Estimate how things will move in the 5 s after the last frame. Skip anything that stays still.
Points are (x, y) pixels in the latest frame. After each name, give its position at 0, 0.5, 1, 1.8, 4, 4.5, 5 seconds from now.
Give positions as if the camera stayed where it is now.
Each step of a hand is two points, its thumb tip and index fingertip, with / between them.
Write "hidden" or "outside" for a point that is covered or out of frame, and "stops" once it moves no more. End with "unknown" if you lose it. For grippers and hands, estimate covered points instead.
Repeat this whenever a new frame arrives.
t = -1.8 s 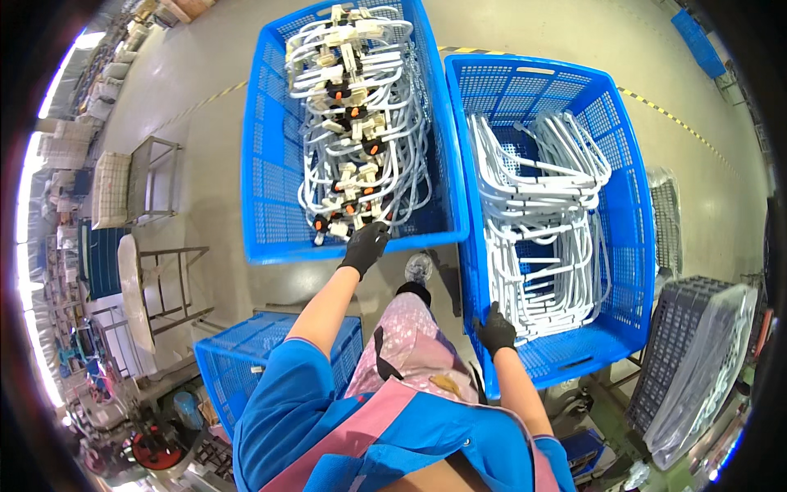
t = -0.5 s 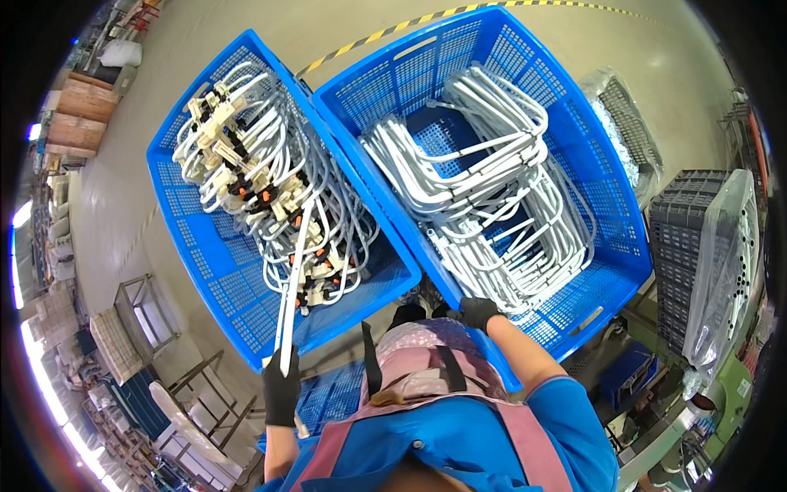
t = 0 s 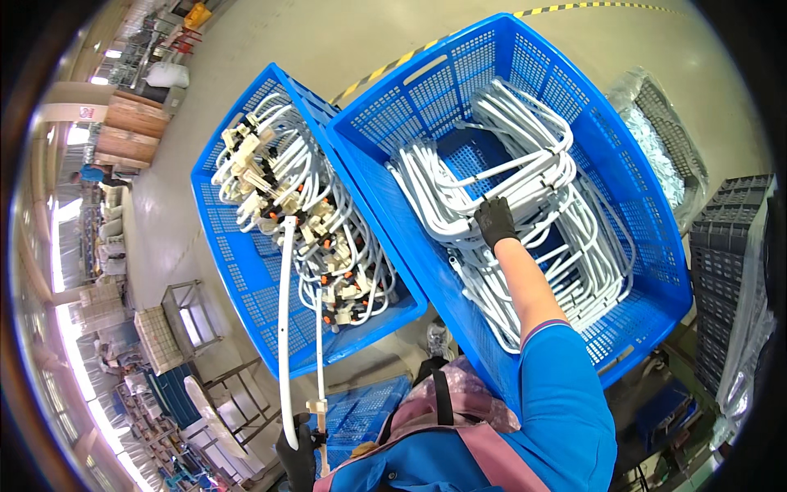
white tube frame with beige fittings: (289, 338) (278, 355) (278, 406) outside (676, 467) (660, 487) (655, 491)
white U-shaped tube: (504, 170) (504, 320) (566, 360) (587, 485) (654, 438) (635, 466) (628, 472)
left hand: (304, 424)/(305, 416) (298, 433)/(299, 426) (315, 466)/(311, 457) outside unknown
right hand: (484, 220)/(484, 216) (512, 334)/(522, 328) (615, 470)/(616, 471) outside outside outside outside

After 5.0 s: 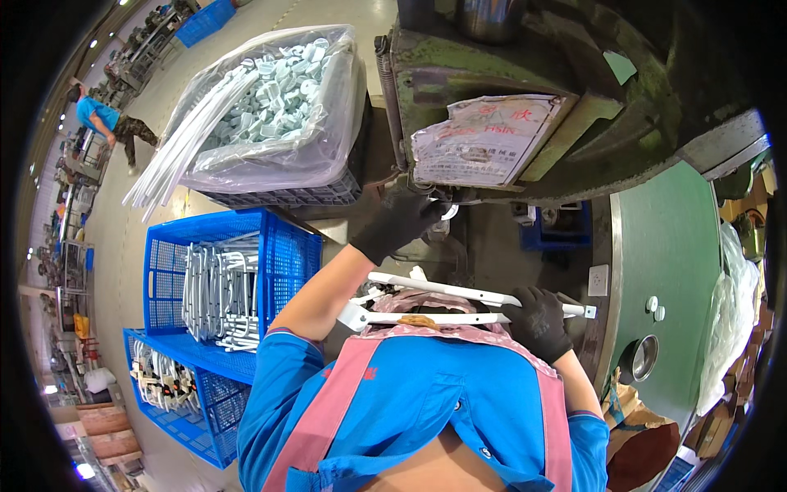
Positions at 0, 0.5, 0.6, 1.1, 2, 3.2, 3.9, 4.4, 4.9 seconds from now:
white tube frame with beige fittings: (449, 290) (453, 278) (445, 267) (418, 209) (423, 214) stops
white U-shaped tube: (424, 319) (418, 308) (419, 299) (404, 244) (419, 269) (433, 201) (434, 189) (434, 197) (432, 205)
round pale plastic joint cap: hidden (416, 212) (392, 207) hidden hidden hidden hidden hidden (424, 298)
left hand: (449, 218)/(440, 202) (428, 228)/(425, 202) (406, 223)/(407, 198) (350, 208)/(351, 196) (352, 214)/(353, 199) (350, 220)/(351, 205) (356, 215)/(351, 204) (429, 300)/(446, 282) (435, 308)/(428, 287)
right hand: (508, 313)/(506, 310) (503, 303)/(497, 297) (497, 292)/(492, 287) (482, 237)/(472, 226) (490, 250)/(484, 245) (478, 227)/(479, 214) (470, 272)/(474, 235) (465, 266)/(473, 231) (471, 261)/(468, 226)

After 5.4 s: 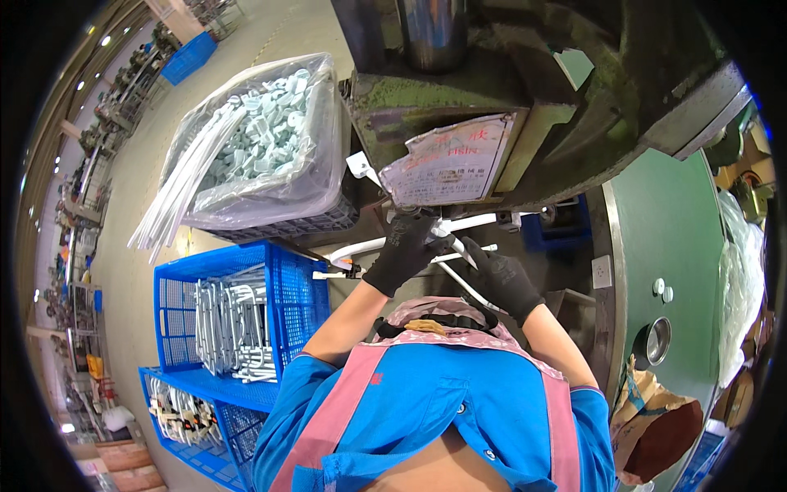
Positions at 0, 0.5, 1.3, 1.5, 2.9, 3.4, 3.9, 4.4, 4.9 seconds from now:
white tube frame with beige fittings: (457, 225) (415, 239) (420, 236) (421, 235) (389, 293) (381, 281) (382, 272) (382, 263) (385, 259)
white U-shaped tube: (449, 237) (456, 242) (443, 231) (443, 228) (387, 310) (377, 300) (373, 286) (373, 273) (376, 271)
round pale plastic joint cap: (439, 228) (439, 235) (444, 233) (442, 230) (364, 318) (349, 305) (356, 286) (359, 272) (362, 270)
left hand: (448, 244)/(440, 220) (414, 245)/(409, 209) (418, 247)/(414, 207) (419, 246)/(415, 208) (361, 338)/(336, 321) (340, 330)/(320, 306) (333, 313)/(318, 287) (336, 298)/(326, 276) (330, 295)/(322, 267)
right hand: (471, 276)/(465, 239) (489, 265)/(490, 253) (497, 259)/(499, 254) (496, 258)/(500, 251) (450, 230)/(447, 226) (452, 233)/(450, 231) (462, 220)/(457, 217) (468, 214)/(460, 231) (468, 217)/(459, 232)

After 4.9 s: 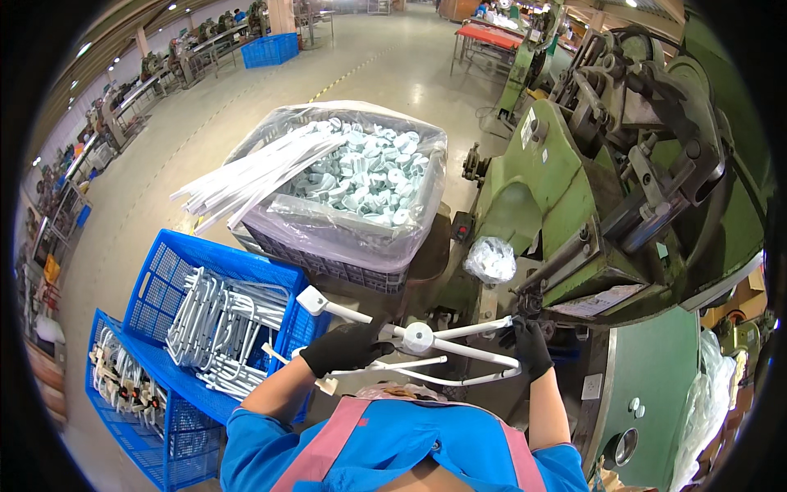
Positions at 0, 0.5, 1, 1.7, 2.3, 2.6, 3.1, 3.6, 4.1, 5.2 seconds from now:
white tube frame with beige fittings: (443, 335) (438, 331) (428, 341) (389, 361) (389, 355) (386, 362) (407, 341) (421, 336) (421, 341) (437, 345)
white U-shaped tube: (430, 342) (426, 338) (419, 350) (420, 360) (419, 352) (418, 352) (400, 351) (408, 344) (411, 348) (427, 365)
round pale plastic joint cap: (418, 337) (410, 333) (400, 344) (411, 354) (411, 346) (410, 343) (385, 343) (395, 336) (399, 341) (406, 352)
straight white tube: hidden hidden hidden (249, 200) (337, 270) (345, 363) (433, 309) (439, 333) (440, 334) (430, 312)
left hand: (391, 351)/(388, 323) (382, 342)/(381, 320) (382, 352)/(377, 334) (254, 208)/(251, 204) (229, 325)/(230, 330) (221, 367)/(226, 359) (303, 294)/(310, 288) (309, 286)/(317, 274) (311, 290)/(320, 278) (394, 311)/(391, 294)
right hand: (514, 319)/(502, 330) (509, 320)/(499, 325) (500, 321)/(490, 325) (531, 350)/(524, 348) (456, 321)/(461, 298) (447, 352)/(440, 326) (514, 370)/(520, 356) (528, 380)/(533, 369) (532, 378)/(536, 365) (503, 330)/(501, 314)

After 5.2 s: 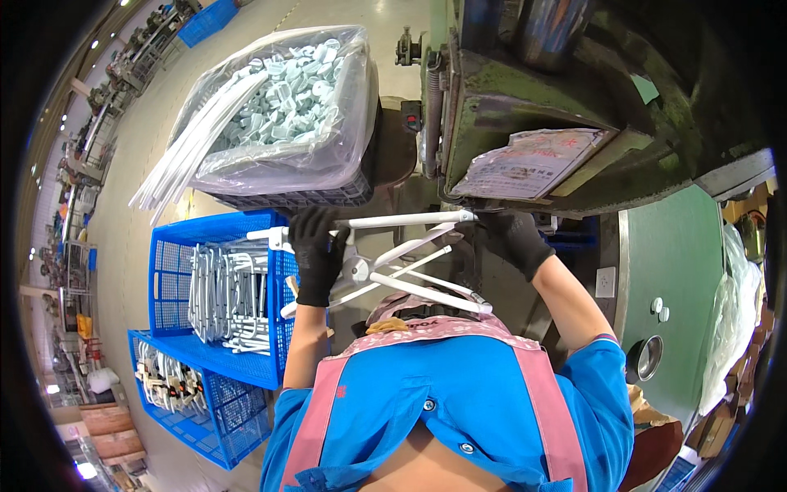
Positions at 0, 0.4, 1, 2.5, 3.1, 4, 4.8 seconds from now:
white tube frame with beige fittings: (391, 256) (393, 255) (392, 255) (394, 241) (415, 292) (444, 307) (420, 299)
white U-shaped tube: (384, 280) (382, 278) (384, 276) (381, 242) (424, 280) (430, 301) (407, 290)
round pale plastic joint cap: (358, 271) (356, 272) (359, 268) (353, 246) hidden hidden hidden
straight white tube: (375, 221) (370, 225) (371, 223) (385, 228) (430, 274) (441, 290) (419, 283)
left hand: (341, 229)/(331, 212) (354, 229)/(352, 221) (354, 227)/(352, 217) (318, 269)/(322, 229) (317, 240)/(318, 235) (279, 130)/(281, 129) (300, 127)/(306, 123)
right hand: (465, 226)/(461, 207) (465, 222)/(459, 211) (477, 232)/(474, 218) (482, 227)/(480, 219) (562, 282)/(560, 264) (491, 335)/(498, 321) (472, 339)/(476, 328)

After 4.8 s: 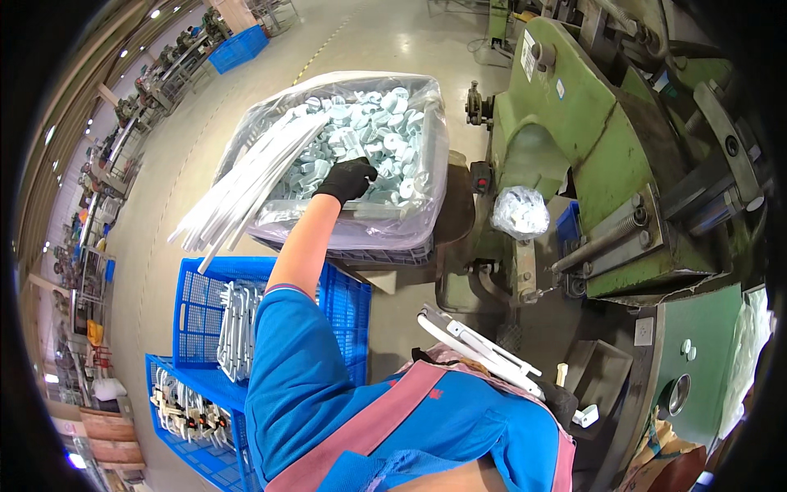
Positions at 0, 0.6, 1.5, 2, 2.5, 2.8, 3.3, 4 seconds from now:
white tube frame with beige fittings: (486, 359) (486, 359) (526, 348) (527, 336) (502, 303) (500, 300) (513, 304) (513, 308)
white U-shaped tube: (473, 351) (478, 354) (517, 346) (519, 339) (492, 306) (491, 303) (493, 299) (491, 293)
straight white tube: (486, 344) (491, 353) (521, 338) (522, 327) (491, 292) (488, 291) (495, 287) (497, 285)
left hand: (367, 179)/(373, 175) (360, 189)/(363, 185) (535, 297)/(530, 278) (491, 302)/(483, 291) (421, 315)/(422, 312) (418, 311)/(420, 313) (429, 307)/(426, 303) (451, 319)/(447, 309)
right hand: (534, 395)/(538, 384) (531, 395)/(533, 387) (565, 360)/(569, 341) (580, 328)/(573, 306) (551, 296)/(543, 279) (550, 294)/(539, 276) (562, 284)/(549, 269) (560, 299)/(558, 285)

